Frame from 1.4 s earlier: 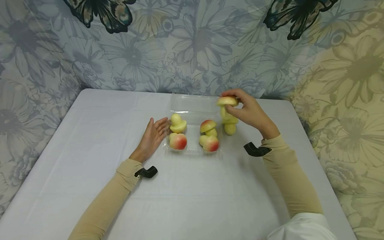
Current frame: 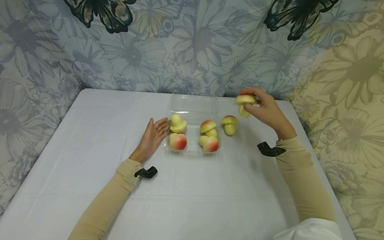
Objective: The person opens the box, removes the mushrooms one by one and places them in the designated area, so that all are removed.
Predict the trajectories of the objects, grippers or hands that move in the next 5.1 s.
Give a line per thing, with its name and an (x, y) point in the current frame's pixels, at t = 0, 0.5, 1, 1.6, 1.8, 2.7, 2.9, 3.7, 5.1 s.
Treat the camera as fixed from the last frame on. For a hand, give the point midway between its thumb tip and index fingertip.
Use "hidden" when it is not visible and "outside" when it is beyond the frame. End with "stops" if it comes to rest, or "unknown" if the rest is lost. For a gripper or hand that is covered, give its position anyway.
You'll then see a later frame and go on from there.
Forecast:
yellow mushroom with red cap: (245, 104) (249, 104) (254, 105) (256, 108) (256, 110) (253, 117) (252, 118) (252, 121) (252, 124)
right hand: (247, 97) (251, 98) (256, 99) (258, 102) (258, 104) (255, 111) (255, 113) (254, 116) (254, 119)

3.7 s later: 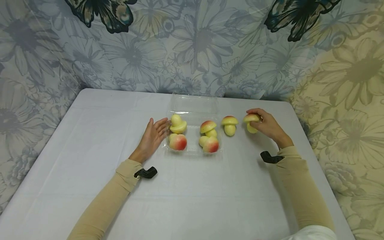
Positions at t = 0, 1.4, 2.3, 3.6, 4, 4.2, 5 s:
right hand: (254, 117) (254, 120) (257, 115) (247, 101) (241, 100) (237, 100) (223, 105)

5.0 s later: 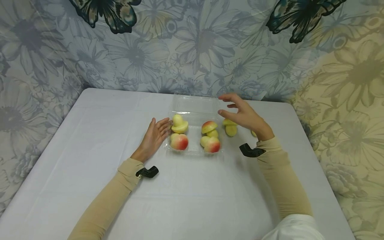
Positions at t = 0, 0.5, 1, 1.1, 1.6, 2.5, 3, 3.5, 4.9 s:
right hand: (225, 105) (220, 111) (215, 118) (214, 118) (212, 122) (211, 126) (211, 127) (212, 128) (205, 130)

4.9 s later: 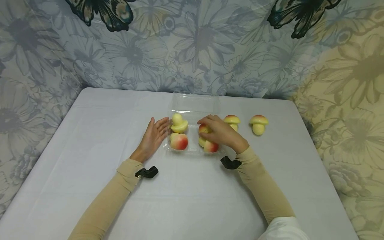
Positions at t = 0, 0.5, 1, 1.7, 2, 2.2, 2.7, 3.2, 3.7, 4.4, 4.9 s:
yellow mushroom with red cap: (206, 130) (206, 130) (206, 132) (205, 131) (206, 129) (206, 128) (211, 123) (220, 117) (228, 114) (237, 115) (249, 113)
right hand: (205, 130) (204, 130) (204, 132) (205, 131) (205, 129) (206, 128) (212, 121) (221, 114) (230, 110) (240, 111) (250, 108)

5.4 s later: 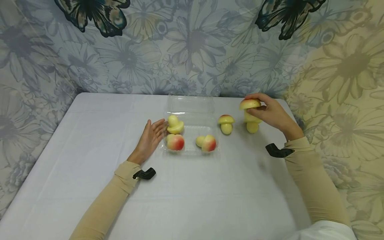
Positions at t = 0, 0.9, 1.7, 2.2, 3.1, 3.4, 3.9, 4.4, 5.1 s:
yellow mushroom with red cap: (250, 109) (268, 103) (279, 104) (283, 105) (284, 110) (283, 112) (279, 117) (277, 120) (276, 122)
right hand: (252, 104) (270, 98) (282, 98) (286, 99) (287, 104) (285, 107) (281, 111) (280, 113) (279, 116)

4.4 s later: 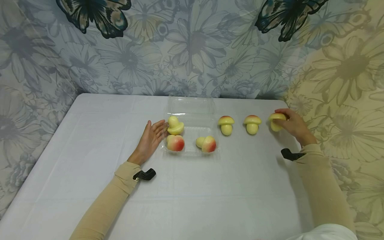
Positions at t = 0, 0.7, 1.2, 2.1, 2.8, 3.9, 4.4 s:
right hand: (280, 115) (279, 117) (279, 117) (279, 117) (279, 105) (260, 97) (249, 102)

